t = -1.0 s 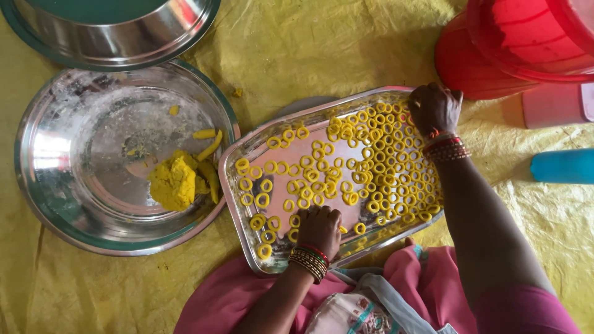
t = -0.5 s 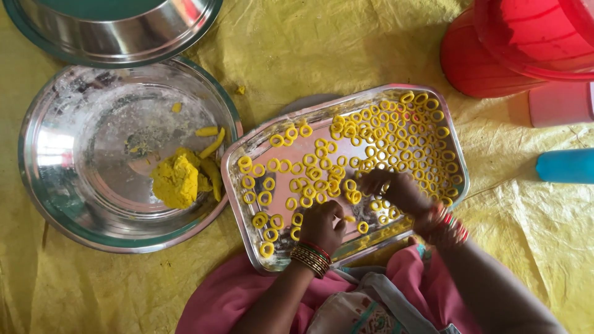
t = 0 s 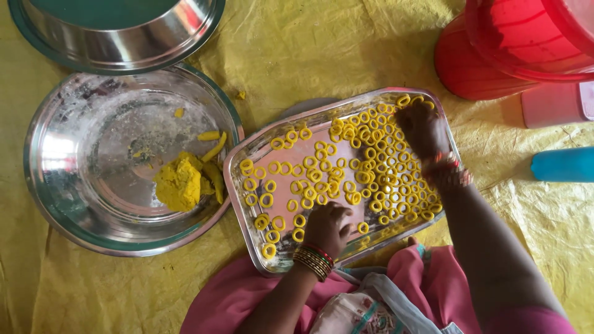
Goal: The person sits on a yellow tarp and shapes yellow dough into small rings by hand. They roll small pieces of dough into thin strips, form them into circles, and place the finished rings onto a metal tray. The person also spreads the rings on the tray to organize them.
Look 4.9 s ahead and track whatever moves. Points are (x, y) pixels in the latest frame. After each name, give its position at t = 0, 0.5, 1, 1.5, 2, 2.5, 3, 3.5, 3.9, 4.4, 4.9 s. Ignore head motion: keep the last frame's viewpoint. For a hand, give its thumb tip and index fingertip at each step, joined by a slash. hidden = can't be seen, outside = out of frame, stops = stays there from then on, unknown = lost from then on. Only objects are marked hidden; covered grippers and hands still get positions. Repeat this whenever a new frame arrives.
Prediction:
small yellow dough ring: (363, 227) (363, 227) (363, 227) (387, 179) (397, 95) hidden hidden hidden hidden hidden hidden
small yellow dough ring: (349, 186) (349, 186) (349, 186) (349, 186) (349, 186) (349, 186) (349, 186) (349, 186) (350, 187) (383, 121) (386, 109)
left hand: (352, 226)/(349, 214) (348, 225)/(347, 213) (349, 226)/(345, 221) (348, 227)/(345, 219) (346, 223)/(343, 217) (339, 219)/(336, 208) (339, 218)/(339, 207) (340, 219)/(338, 209) (339, 215)/(337, 208) (339, 216)/(336, 203) (338, 214)/(335, 202)
right hand: (397, 116)/(400, 117) (413, 93)/(408, 92) (380, 224)/(380, 218) (384, 178)/(383, 180) (400, 93)/(397, 92) (363, 204)/(361, 190) (386, 139)/(386, 137) (405, 95)/(400, 92) (356, 182)/(359, 174) (380, 118)/(381, 120) (384, 109)/(384, 108)

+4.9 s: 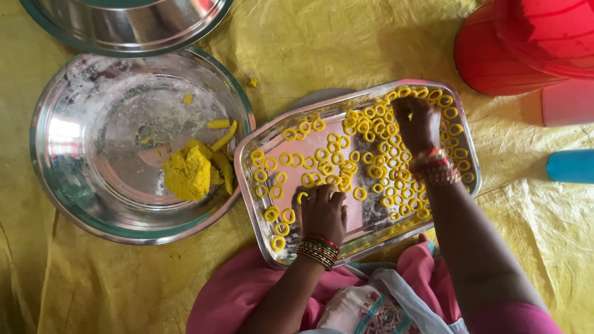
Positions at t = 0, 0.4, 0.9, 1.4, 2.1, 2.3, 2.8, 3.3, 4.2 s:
small yellow dough ring: (359, 193) (359, 193) (359, 193) (359, 193) (356, 200) (387, 145) (387, 104) hidden hidden
right hand: (397, 103)/(397, 103) (383, 165)/(380, 162) (387, 110)/(386, 104) (396, 84)/(393, 84) (366, 199)/(364, 193) (386, 141)/(386, 140) (379, 109)/(381, 104) (372, 165)/(376, 160) (388, 184)/(389, 180)

